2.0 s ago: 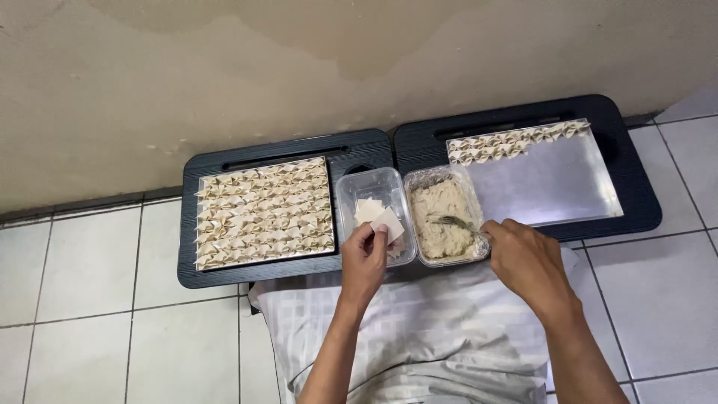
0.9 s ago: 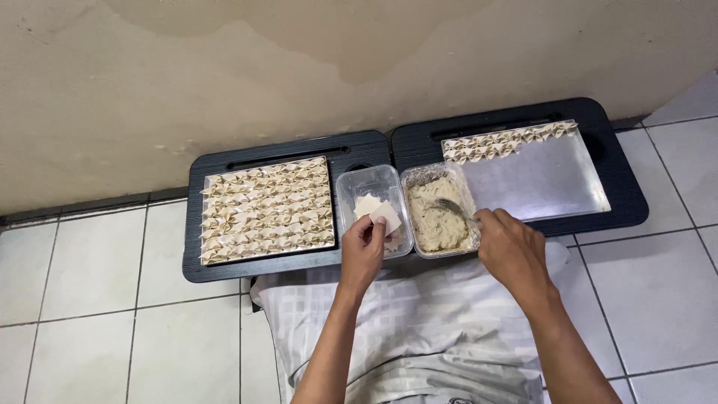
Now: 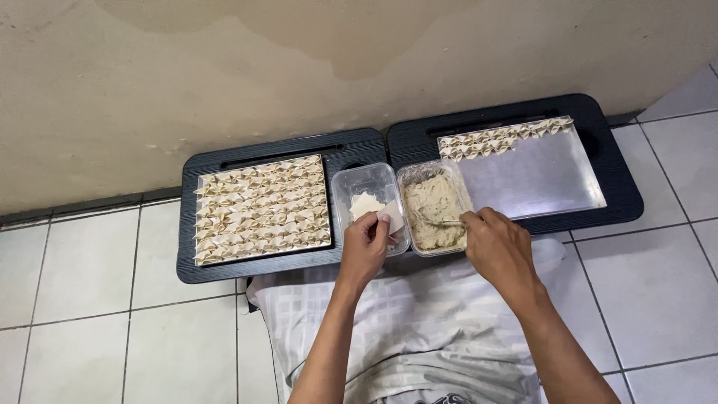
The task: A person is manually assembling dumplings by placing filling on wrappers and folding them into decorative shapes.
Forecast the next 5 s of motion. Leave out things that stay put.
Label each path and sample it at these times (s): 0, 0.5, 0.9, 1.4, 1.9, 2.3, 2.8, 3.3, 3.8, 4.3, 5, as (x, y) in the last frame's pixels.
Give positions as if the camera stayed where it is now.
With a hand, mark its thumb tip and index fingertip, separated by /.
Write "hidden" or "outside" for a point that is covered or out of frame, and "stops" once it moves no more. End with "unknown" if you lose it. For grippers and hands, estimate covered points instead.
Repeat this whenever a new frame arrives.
metal fork: (458, 223) (460, 216) (452, 215) (467, 211) (458, 233) (450, 238) (450, 239) (453, 240) (454, 240) (461, 235) (461, 241)
square dumpling wrapper: (389, 218) (390, 218) (390, 217) (390, 218) (398, 225) (401, 233) (399, 235) (395, 235) (399, 240) (392, 234) (397, 231)
left hand: (385, 217)/(397, 221) (385, 217)/(397, 224) (387, 217)/(399, 222) (387, 218)/(398, 229) (393, 223)/(403, 242) (386, 232)/(401, 245) (385, 232)/(388, 257) (381, 232)/(398, 242) (383, 235)/(398, 247) (381, 238)/(401, 250) (388, 237)/(406, 253)
right hand: (470, 224)/(467, 225) (475, 218)/(469, 217) (468, 223)/(464, 223) (482, 221)/(478, 217) (473, 242)/(465, 238) (473, 250)/(466, 241) (475, 251)/(466, 242) (471, 241)/(463, 244) (467, 238)/(461, 244) (489, 239)/(475, 232) (499, 241)/(486, 232)

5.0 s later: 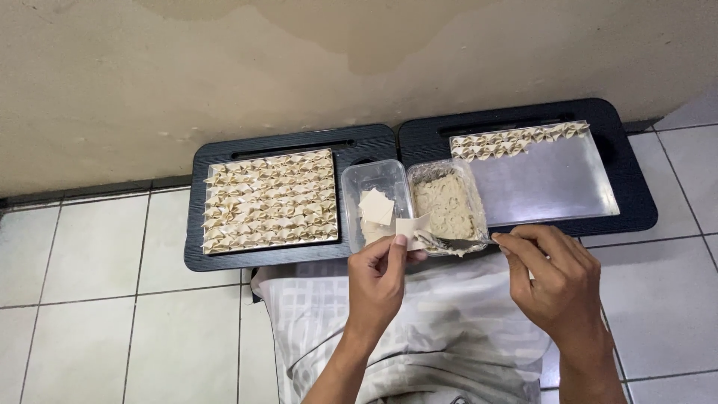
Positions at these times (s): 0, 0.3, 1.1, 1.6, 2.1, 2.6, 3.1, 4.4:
metal fork: (477, 246) (475, 244) (473, 238) (468, 235) (476, 236) (470, 237) (472, 235) (470, 222)
square dumpling wrapper: (412, 233) (410, 236) (409, 235) (403, 228) (406, 232) (405, 227) (410, 229) (408, 218)
left hand: (403, 239)/(421, 256) (403, 237)/(403, 268) (398, 236)/(413, 254) (392, 239)/(412, 246) (391, 240)/(406, 248) (394, 236)/(406, 248) (396, 232)/(406, 242) (399, 231)/(412, 253)

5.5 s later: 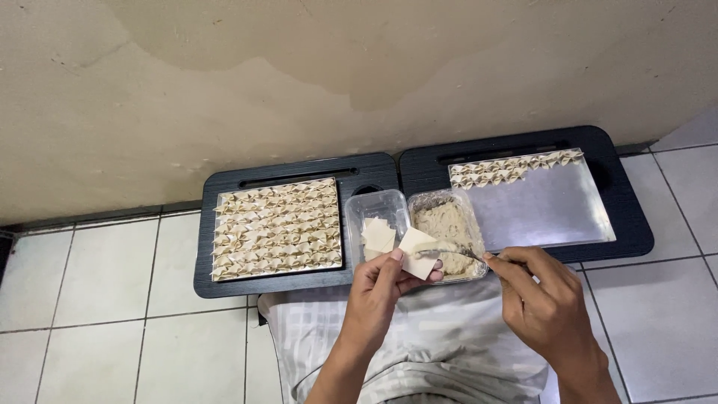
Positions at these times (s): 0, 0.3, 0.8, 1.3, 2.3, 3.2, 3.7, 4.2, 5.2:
metal fork: (473, 256) (474, 259) (474, 262) (477, 259) (476, 263) (473, 253) (478, 260) (486, 262) (465, 238)
square dumpling wrapper: (417, 252) (417, 254) (415, 260) (413, 259) (408, 256) stops
left hand: (397, 255)/(426, 261) (399, 259)/(424, 273) (401, 260)/(416, 275) (399, 263)/(410, 288) (395, 260)/(401, 291) (395, 269)/(412, 275) (386, 260)/(394, 283) (382, 252)/(406, 258) (390, 256)/(405, 258)
right hand: (510, 273)/(490, 257) (507, 275)/(491, 261) (504, 274)/(485, 261) (515, 270)/(495, 261) (512, 269)/(496, 265) (521, 269)/(494, 255) (512, 273)/(496, 269) (512, 272)/(508, 269) (475, 235)/(473, 241)

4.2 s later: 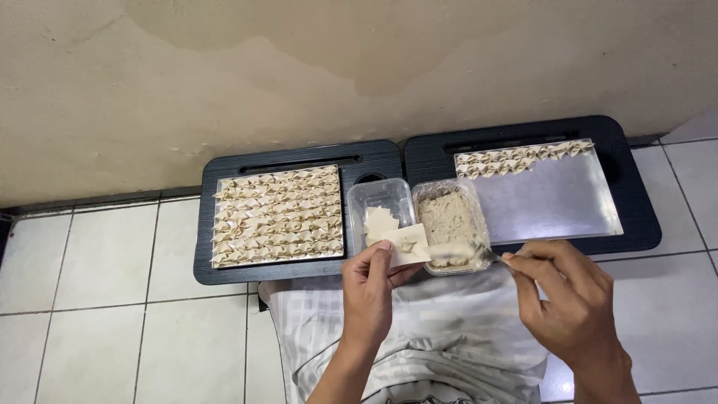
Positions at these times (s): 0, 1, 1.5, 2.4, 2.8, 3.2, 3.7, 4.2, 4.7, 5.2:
metal fork: (494, 257) (470, 231) (488, 227) (474, 247) (484, 250) (480, 255) (478, 255) (484, 254) (480, 254) (477, 259)
square dumpling wrapper: (407, 245) (409, 249) (410, 245) (412, 245) (411, 246) (411, 244) (412, 245) (413, 246) (419, 246) (420, 251)
left hand: (386, 247)/(410, 253) (393, 250)/(409, 252) (398, 244)/(414, 248) (396, 249)/(405, 270) (397, 254)/(406, 274) (404, 257)/(417, 246) (404, 257)/(409, 282) (407, 258)/(418, 282) (404, 259)/(415, 270) (402, 257)/(417, 274)
right hand: (521, 268)/(517, 265) (481, 228)/(478, 235) (503, 233)/(500, 233) (503, 254)/(496, 253) (513, 260)/(500, 257) (519, 260)/(504, 256) (515, 271)/(497, 258) (525, 272)/(502, 260) (520, 273)/(500, 262) (507, 277)/(498, 271)

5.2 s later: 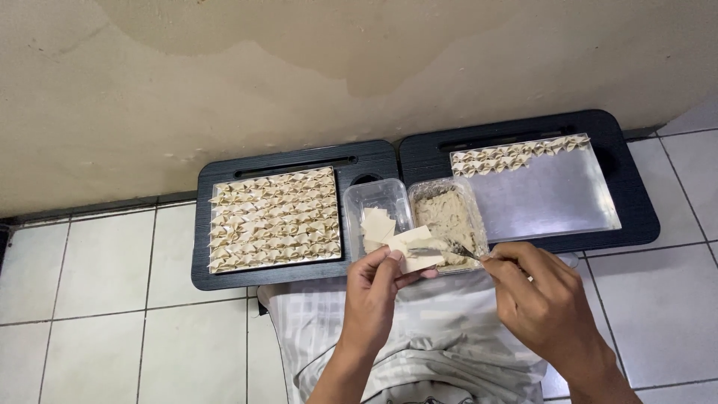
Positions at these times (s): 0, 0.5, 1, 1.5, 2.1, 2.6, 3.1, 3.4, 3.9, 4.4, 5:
metal fork: (471, 256) (476, 249) (474, 247) (475, 248) (473, 245) (478, 257) (490, 235) (490, 237) (475, 240) (484, 240) (493, 246)
square dumpling wrapper: (414, 249) (407, 247) (403, 243) (405, 244) (407, 246) (407, 250) (406, 247) (409, 246) (411, 249) (416, 254) (419, 264)
left hand: (396, 255)/(411, 272) (390, 254)/(399, 278) (391, 260)/(402, 280) (394, 258)/(408, 275) (394, 261)/(400, 284) (390, 256)/(403, 274) (390, 253)/(403, 268) (392, 250)/(405, 262) (393, 247)/(408, 254) (399, 248)/(412, 260) (409, 258)/(427, 263)
right hand: (502, 273)/(493, 267) (505, 265)/(493, 258) (514, 256)/(491, 244) (517, 267)/(486, 253) (521, 267)/(492, 252) (520, 278)/(494, 263) (517, 245)/(504, 232) (500, 244)/(494, 229) (488, 245)/(478, 239) (464, 256)/(465, 237) (439, 275)/(437, 269)

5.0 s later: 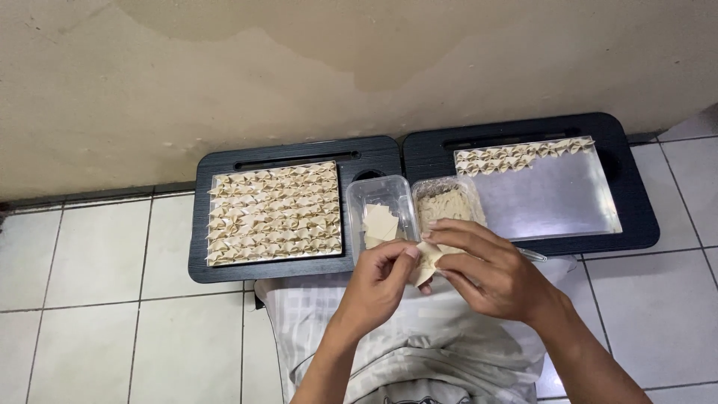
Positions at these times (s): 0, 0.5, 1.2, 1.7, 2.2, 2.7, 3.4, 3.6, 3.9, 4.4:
square dumpling wrapper: (424, 261) (425, 244) stops
left hand: (414, 255)/(431, 261) (426, 278)/(420, 236) (429, 260)/(433, 249) (428, 257)/(434, 252) (427, 258)/(433, 250) (424, 252)/(431, 252) (434, 260)/(435, 249) (438, 255)/(441, 252) (438, 253)/(440, 251) (431, 255)/(432, 253)
right hand: (444, 273)/(442, 268) (449, 257)/(450, 253) (444, 251)/(446, 250) (444, 253)/(447, 245) (441, 253)/(443, 242) stops

